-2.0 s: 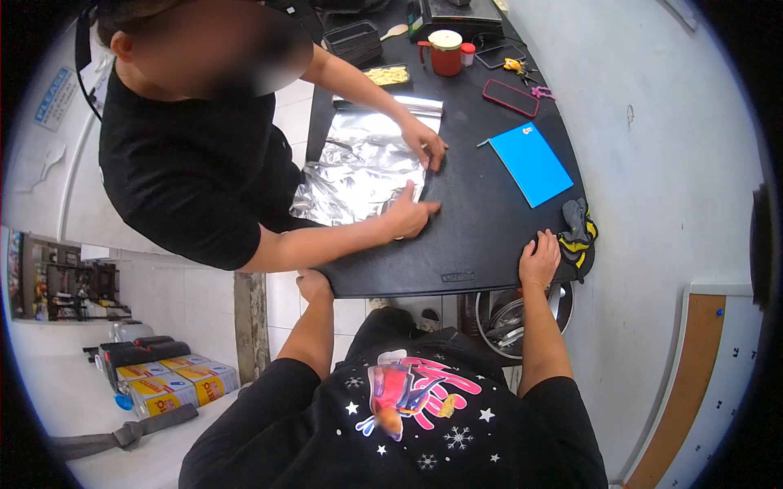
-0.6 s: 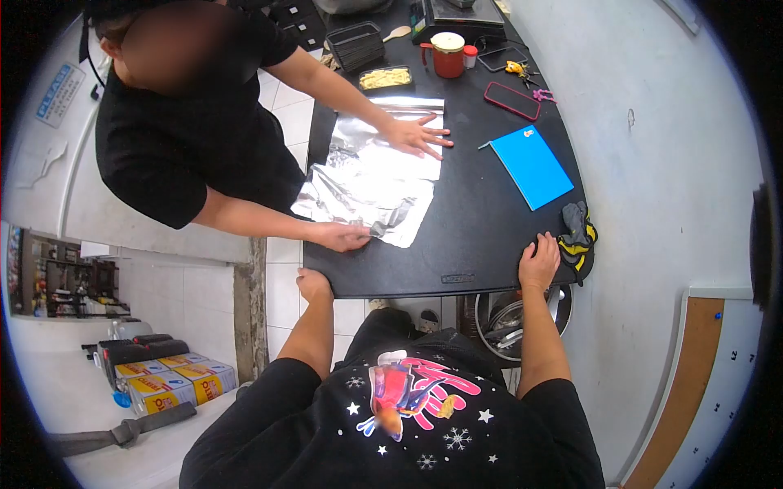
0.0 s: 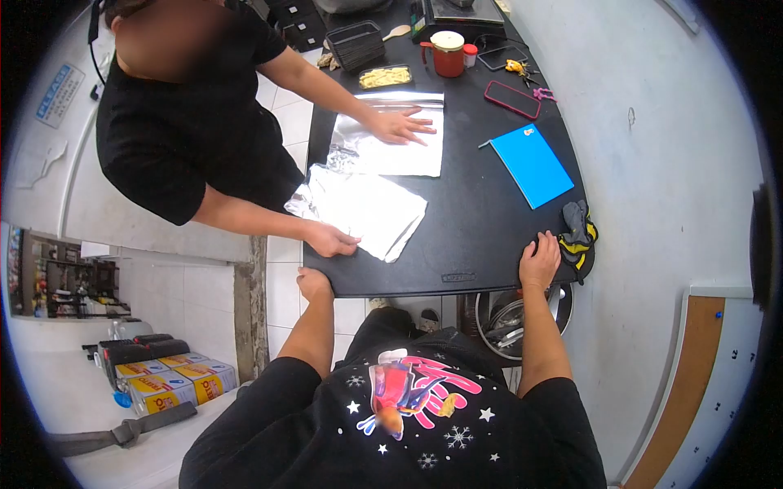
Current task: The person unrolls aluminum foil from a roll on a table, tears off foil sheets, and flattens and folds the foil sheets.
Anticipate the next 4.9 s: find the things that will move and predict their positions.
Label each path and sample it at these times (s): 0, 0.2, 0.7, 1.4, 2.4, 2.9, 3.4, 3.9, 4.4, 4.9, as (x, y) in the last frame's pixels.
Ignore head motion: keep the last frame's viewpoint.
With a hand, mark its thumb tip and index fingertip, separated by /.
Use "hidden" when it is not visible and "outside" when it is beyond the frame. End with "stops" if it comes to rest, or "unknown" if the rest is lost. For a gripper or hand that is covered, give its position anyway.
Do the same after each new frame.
aluminum foil roll with unrolled sheet: (387, 132) (387, 132) (387, 132) (387, 132) (387, 132) (387, 132) (387, 132) (387, 132) (387, 132) (374, 122)
left hand: (299, 268)/(306, 277) (299, 267)/(306, 276) (299, 267)/(307, 276) (299, 266)/(306, 276) (299, 268)/(305, 276) (299, 268)/(306, 276) (298, 268)/(306, 276) (298, 268)/(306, 276) (323, 230)/(311, 216) (343, 173)/(353, 165)

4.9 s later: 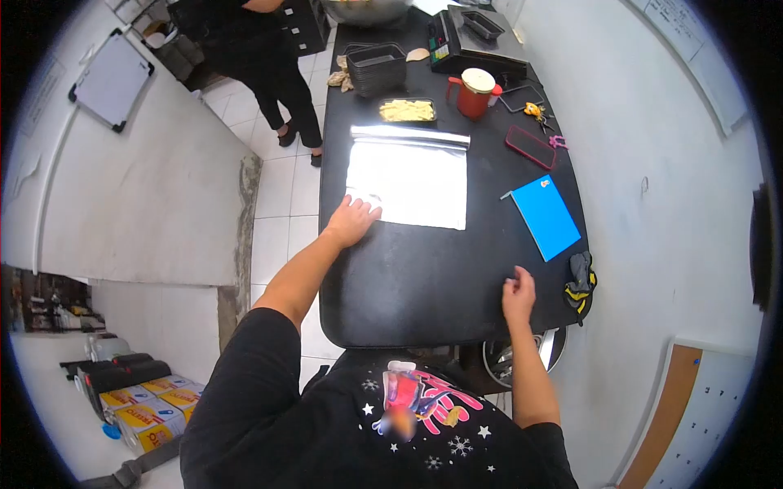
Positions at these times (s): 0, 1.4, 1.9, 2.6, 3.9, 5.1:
aluminum foil roll with unrolled sheet: (409, 171) (458, 257) (438, 242) (433, 231) (421, 243) (415, 228)
left hand: (365, 219)/(375, 210) (404, 259)/(398, 245) (471, 323)/(462, 281) (399, 262)/(394, 240) (366, 309)/(389, 286) (381, 290)/(375, 295)
right hand: (510, 283)/(518, 269) (515, 318)/(513, 316) (488, 274)/(486, 285) (508, 246)/(524, 223) (502, 286)/(488, 270) (489, 251)/(494, 250)

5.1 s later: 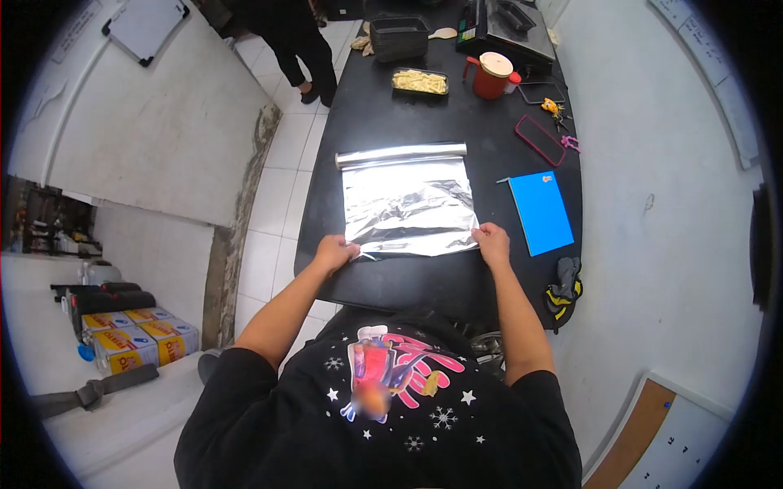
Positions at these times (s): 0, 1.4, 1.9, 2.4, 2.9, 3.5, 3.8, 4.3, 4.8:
left hand: (358, 247)/(352, 250) (351, 243)/(349, 254) (356, 252)/(350, 253) (356, 247)/(347, 252) (351, 245)/(343, 248) (392, 276)/(392, 246) stops
right hand: (474, 230)/(479, 232) (468, 237)/(471, 245) (469, 236)/(473, 242) stops

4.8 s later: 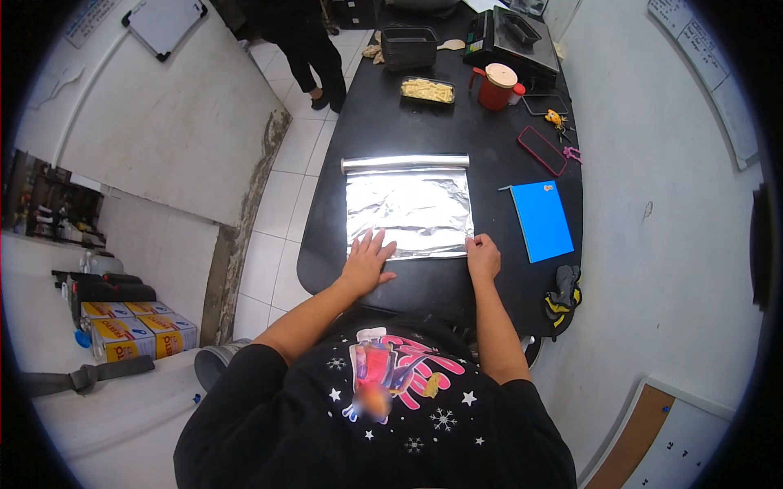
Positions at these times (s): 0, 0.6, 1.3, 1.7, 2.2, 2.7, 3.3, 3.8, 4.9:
small black tray of yellow food: (427, 90) (427, 90) (421, 90) (432, 91) (443, 207) (446, 203) stops
right hand: (469, 240)/(475, 242) (473, 234)/(485, 227) (430, 106)/(425, 74) (430, 111)/(448, 90) (427, 225)/(463, 210) (430, 219)/(467, 210) (429, 219)/(466, 208) (427, 216)/(462, 204) (427, 215)/(466, 201)

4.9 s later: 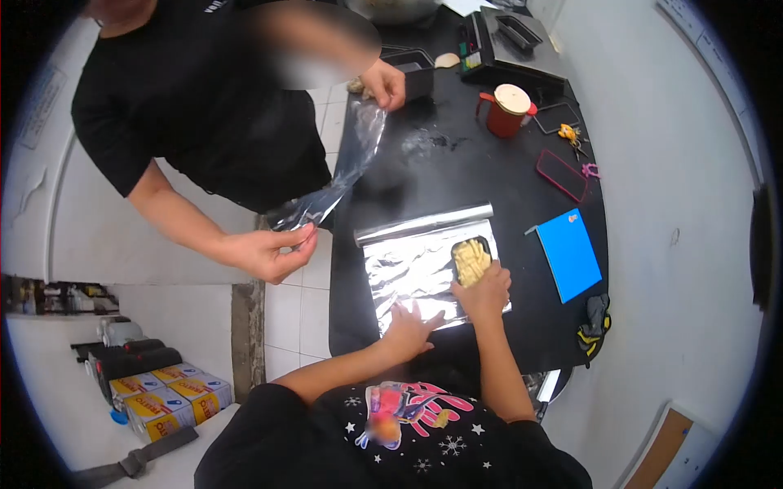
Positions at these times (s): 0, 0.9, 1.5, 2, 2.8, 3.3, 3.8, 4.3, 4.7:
aluminum foil roll with unrolled sheet: (431, 265) (431, 269) (440, 268) (451, 271) (439, 277) stops
small black tray of yellow food: (472, 263) (441, 143) (460, 161) (460, 161) (460, 161) hidden hidden hidden hidden
left hand: (429, 344)/(442, 311) (429, 343)/(438, 309) (429, 353)/(434, 317) (435, 353)/(434, 318) (456, 348)/(462, 321) (459, 354)/(450, 326) (414, 366)/(399, 340) (396, 369)/(377, 343) (378, 340)/(373, 334)
right hand: (458, 285)/(497, 262) (436, 164)/(459, 136) (434, 353)/(440, 322) (481, 341)/(497, 311) (487, 338)/(493, 316) (493, 336)/(492, 313) stops

